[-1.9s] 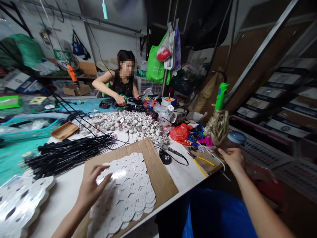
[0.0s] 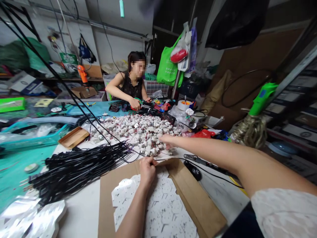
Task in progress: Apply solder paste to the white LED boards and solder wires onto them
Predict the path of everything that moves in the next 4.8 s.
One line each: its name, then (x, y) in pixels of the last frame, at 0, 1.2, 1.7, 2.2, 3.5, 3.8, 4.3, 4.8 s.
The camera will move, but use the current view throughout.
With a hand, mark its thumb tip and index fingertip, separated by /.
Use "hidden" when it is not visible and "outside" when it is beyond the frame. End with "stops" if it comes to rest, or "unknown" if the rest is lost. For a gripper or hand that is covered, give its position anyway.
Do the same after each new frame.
brown cardboard sheet: (156, 205) (155, 207) (150, 197) stops
left hand: (151, 167)/(156, 166) (158, 160)/(156, 148) (162, 164)/(163, 157) stops
right hand: (151, 135)/(156, 138) (140, 139)/(142, 138) (148, 141)/(151, 140) (169, 128)/(172, 127) (172, 121)/(173, 123) (170, 124)/(173, 126) (166, 127)/(168, 127) (146, 126)/(146, 127)

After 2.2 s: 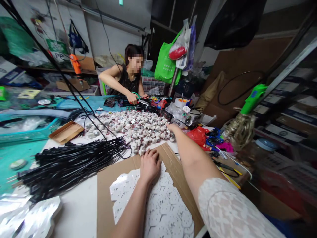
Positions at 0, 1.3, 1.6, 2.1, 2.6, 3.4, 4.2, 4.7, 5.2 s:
right hand: (166, 125)/(168, 124) (169, 118)/(170, 120) (167, 121)/(170, 123) (163, 124)/(165, 124) (143, 122)/(144, 123) (159, 121)/(162, 121) (159, 118)/(160, 119) (155, 117)/(159, 119) unknown

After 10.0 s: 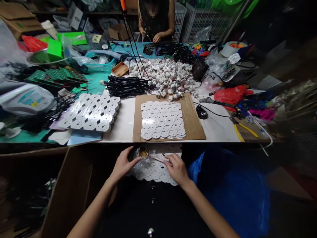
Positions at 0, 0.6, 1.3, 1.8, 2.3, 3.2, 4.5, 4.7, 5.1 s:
small tin of solder paste in plastic wrap: (142, 153) (139, 155) (136, 157) (135, 169) (131, 164) (128, 163) (130, 176) stops
pink toothbrush: (158, 159) (157, 159) (167, 158) (165, 167) (163, 158) (136, 162) (146, 151) (146, 150) (153, 148)
left hand: (139, 158)/(134, 148) (137, 162)/(134, 148) (139, 164)/(136, 153) (137, 176)/(133, 163) (132, 174)/(128, 155) (131, 171)/(129, 156) (134, 185)/(129, 169) stops
right hand: (165, 159)/(164, 158) (159, 159)/(161, 161) (173, 163)/(175, 167) (173, 171)/(176, 173) (166, 164)/(164, 161) (147, 161)/(142, 157) (153, 154)/(151, 150) (152, 153)/(152, 152) (159, 150)/(158, 149)

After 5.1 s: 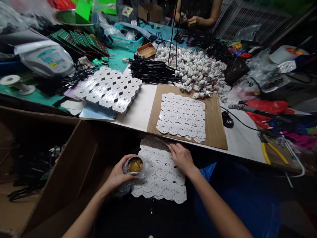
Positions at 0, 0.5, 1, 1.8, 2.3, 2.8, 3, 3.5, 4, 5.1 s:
small tin of solder paste in plastic wrap: (135, 165) (135, 163) (135, 162) (135, 162) (135, 161) (135, 162) (135, 162) (120, 153) (123, 155) (133, 150)
pink toothbrush: (164, 142) (170, 145) (179, 146) (190, 163) (179, 165) (169, 160) (164, 154) (153, 151) (146, 169) (178, 173)
left hand: (136, 175)/(135, 157) (138, 172)/(135, 156) (138, 171)/(135, 154) (139, 170)/(135, 154) (138, 170)/(135, 154) (137, 171)/(135, 154) (136, 171)/(135, 154) (126, 159)/(118, 147) (129, 160)/(121, 149) (140, 156)/(131, 144)
right hand: (170, 147)/(168, 145) (176, 149)/(173, 148) (186, 151)/(184, 151) (200, 166)/(194, 162) (188, 165)/(182, 164) (176, 161)/(172, 160) (171, 156)/(168, 153) (161, 155)/(159, 153) (157, 170)/(155, 168) (187, 178)/(181, 172)

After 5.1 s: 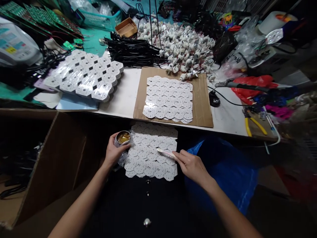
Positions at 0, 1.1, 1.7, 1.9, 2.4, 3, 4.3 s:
pink toothbrush: (167, 154) (174, 174) (159, 166) (151, 175) (141, 162) (181, 146) (228, 138)
white LED board panel: (153, 151) (153, 151) (153, 151) (153, 151) (153, 151) (152, 155) (176, 150)
right hand: (176, 157)/(171, 153) (185, 175)/(178, 174) (170, 169)/(164, 164) (163, 171)/(159, 171) (151, 165)/(147, 161) (174, 152)/(179, 155) (210, 147)/(211, 148)

